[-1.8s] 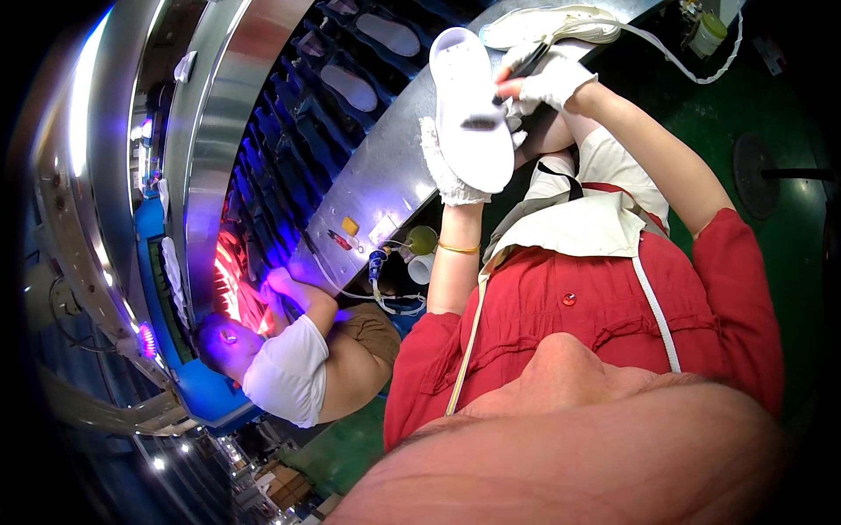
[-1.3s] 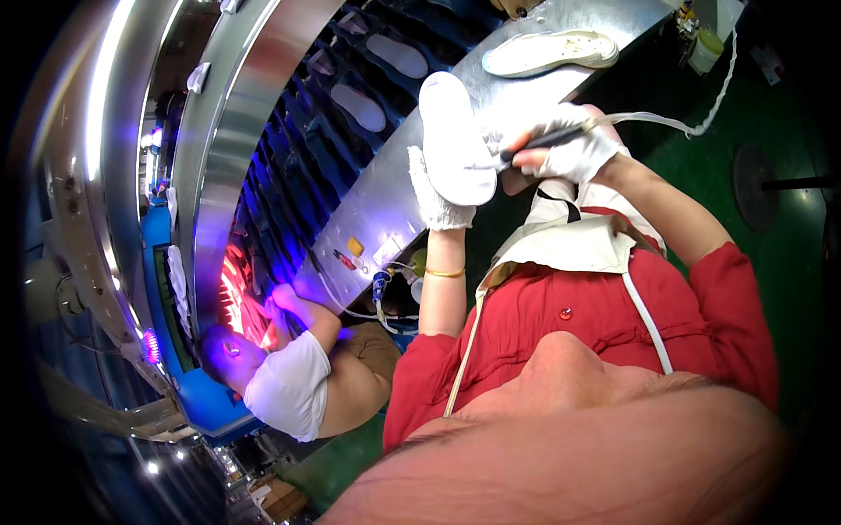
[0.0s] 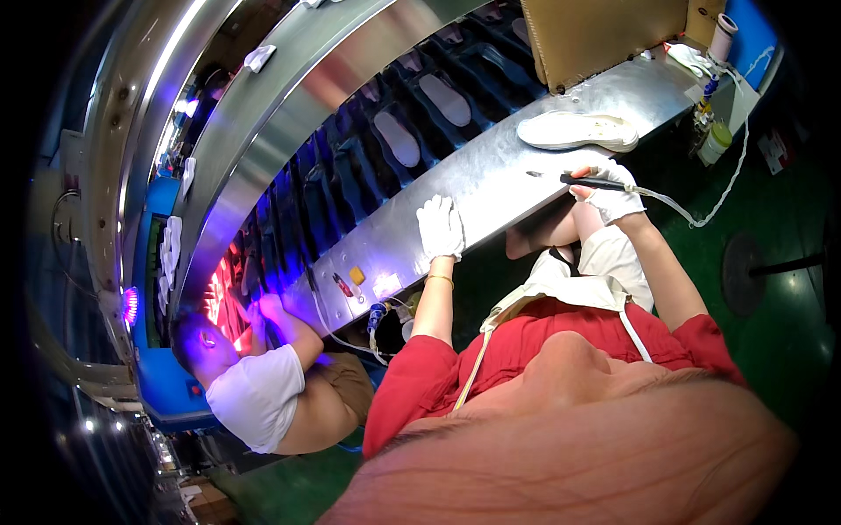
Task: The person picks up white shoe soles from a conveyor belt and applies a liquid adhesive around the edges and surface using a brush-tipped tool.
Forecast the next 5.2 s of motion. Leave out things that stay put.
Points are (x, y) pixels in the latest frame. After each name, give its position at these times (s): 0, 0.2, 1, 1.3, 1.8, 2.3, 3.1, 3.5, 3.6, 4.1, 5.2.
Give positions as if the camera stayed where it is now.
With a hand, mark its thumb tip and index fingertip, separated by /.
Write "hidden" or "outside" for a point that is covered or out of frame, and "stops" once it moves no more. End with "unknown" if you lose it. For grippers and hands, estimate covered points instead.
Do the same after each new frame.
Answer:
left hand: (457, 212)/(451, 200) (457, 212)/(451, 201) (455, 213)/(450, 202) (455, 213)/(450, 203) (454, 213)/(449, 203) (453, 214)/(448, 204) (452, 215)/(447, 205) (453, 216)/(449, 207) (451, 217)/(447, 209) (451, 216)/(448, 207) (436, 219)/(422, 212)

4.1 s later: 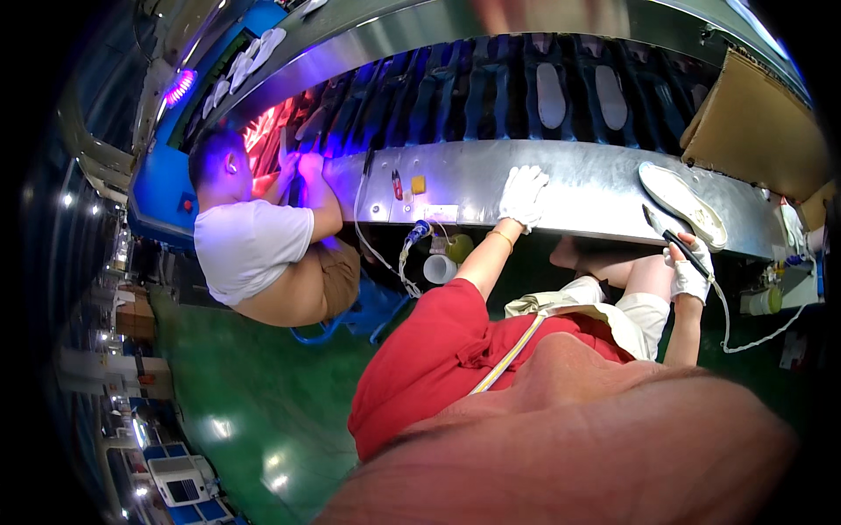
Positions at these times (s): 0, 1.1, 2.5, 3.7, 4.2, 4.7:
black glue brush with hose: (679, 247) (689, 247) (654, 245) (636, 226) (633, 227) (625, 222)
left hand: (545, 190)/(546, 181) (528, 184)/(518, 170) (525, 189)/(518, 173) (524, 187)/(519, 174) (527, 187)/(521, 176) (520, 194)/(517, 186)
right hand: (671, 246)/(679, 234) (686, 240)/(685, 234) (648, 252)/(647, 243) (632, 225)/(634, 217) (635, 223)/(634, 218) (629, 218)/(628, 215)

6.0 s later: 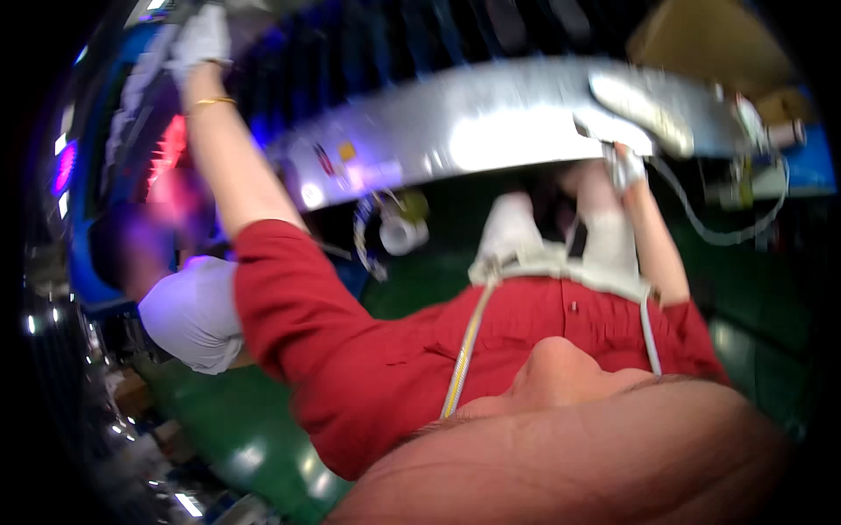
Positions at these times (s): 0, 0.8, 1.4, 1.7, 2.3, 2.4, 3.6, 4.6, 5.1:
black glue brush with hose: (615, 147) (609, 140) (611, 139) (621, 144) (616, 148) (620, 152) (617, 141) (703, 275) (668, 208)
white shoe sole: hidden (153, 35) (153, 35) (153, 35) (153, 35) (153, 35) (153, 37) (588, 251) (591, 222)
left hand: outside/(208, 8) (233, 19)/(208, 3) (240, 28)/(217, 5) (214, 14)/(202, 7) (192, 12)/(180, 21) (184, 20)/(173, 28) (175, 20)/(164, 32) (596, 199)/(645, 234) (572, 189)/(616, 204)
right hand: (620, 143)/(618, 136) (616, 137)/(614, 133) (619, 137)/(619, 132) (617, 137)/(617, 132) (620, 148)/(620, 144) (622, 148)/(623, 146) (619, 134)/(618, 128) (682, 269)/(690, 259) (647, 199)/(657, 194)

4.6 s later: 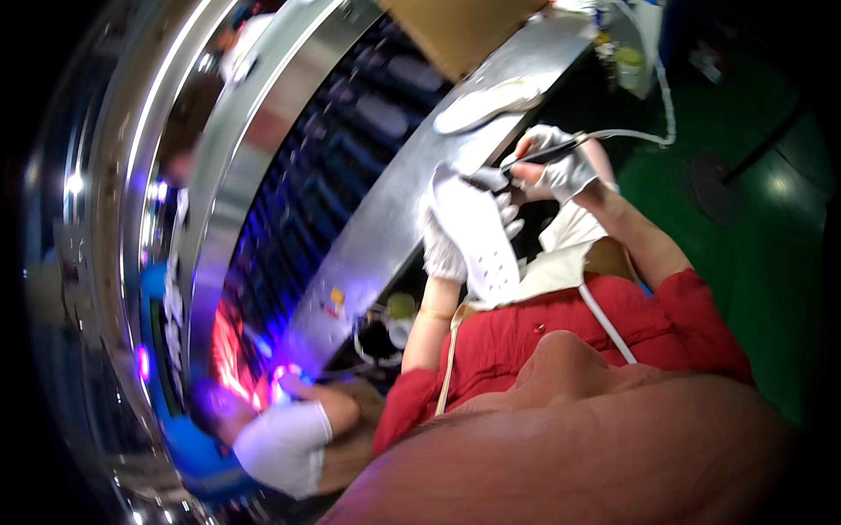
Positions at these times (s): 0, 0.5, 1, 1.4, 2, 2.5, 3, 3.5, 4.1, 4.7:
black glue brush with hose: (539, 156) (474, 156) (467, 180) (481, 204) (502, 207) (473, 183) (465, 188) (457, 188) (454, 171) (454, 163)
white shoe sole: (474, 234) (479, 215) (464, 216) (452, 213) (462, 212) (403, 197) (376, 189) (404, 170) (417, 186) (395, 187)
left hand: (418, 204)/(491, 185) (427, 210)/(477, 188) (411, 203)/(449, 179) (398, 200)/(433, 179) (420, 208)/(465, 192) (373, 216)/(400, 177) (344, 222)/(382, 162) (360, 181)/(406, 157) (390, 160)/(416, 161) (361, 176)/(390, 167)
right hand: (511, 174)/(514, 161) (455, 169)/(459, 158) (453, 188)/(450, 177) (470, 210)/(467, 200) (489, 213)/(488, 208) (454, 201)/(456, 196) (451, 200)/(452, 192) (452, 204)/(448, 199) (449, 192)/(443, 189) (449, 185)/(446, 179)

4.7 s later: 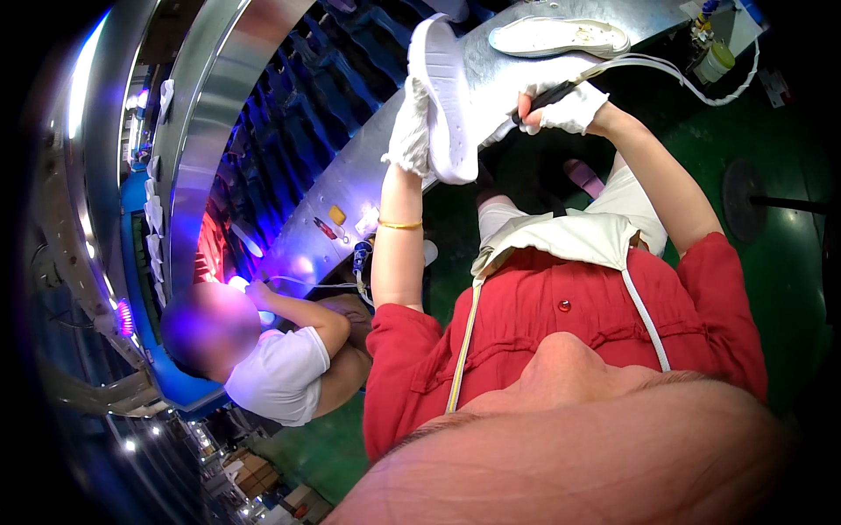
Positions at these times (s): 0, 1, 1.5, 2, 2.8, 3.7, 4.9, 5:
black glue brush with hose: (541, 100) (548, 121) (545, 174) (556, 130) (546, 137) (538, 165) (546, 107) (540, 111)
white shoe sole: (444, 100) (503, 144) (475, 129) (459, 114) (442, 92) (452, 86) (487, 132) (483, 132)
left hand: (405, 81)/(443, 75) (459, 124)/(484, 105) (428, 122)/(455, 95) (403, 130)/(439, 88) (397, 129)/(432, 84) (396, 102)/(447, 70) (478, 90)/(500, 100) (478, 89)/(504, 101)
right hand: (528, 125)/(526, 115) (525, 133)/(522, 109) (526, 177)/(522, 163) (533, 140)/(531, 133) (518, 151)/(517, 143) (527, 169)/(518, 166) (541, 144)/(528, 133) (540, 144)/(527, 132)

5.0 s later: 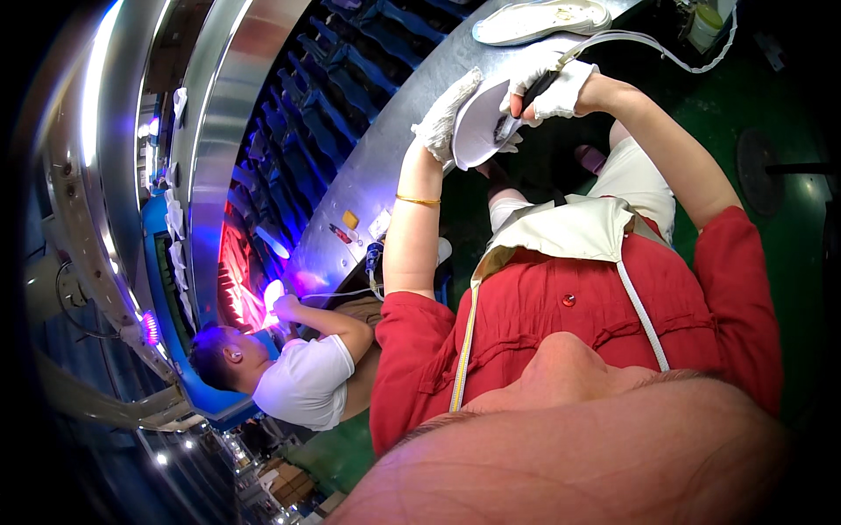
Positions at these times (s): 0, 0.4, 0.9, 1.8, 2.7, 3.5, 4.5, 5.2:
black glue brush with hose: (535, 89) (546, 75) (529, 92) (519, 81) (543, 137) (518, 131) (532, 91) (516, 209)
white shoe sole: (482, 118) (488, 94) (474, 96) (481, 121) (462, 133) (450, 127) (460, 153) (443, 158)
left hand: (471, 75)/(500, 86) (442, 82)/(496, 75) (432, 114)/(464, 86) (440, 136)/(492, 105) (427, 147)/(463, 117) (403, 151)/(438, 112) (412, 162)/(476, 136) (408, 183)/(442, 142)
right hand: (538, 123)/(525, 112) (528, 104)/(524, 95) (495, 116)/(496, 107) (502, 87)/(498, 73) (528, 136)/(518, 137) (494, 155)/(494, 146) (513, 106)/(510, 90) (509, 210)/(499, 211)

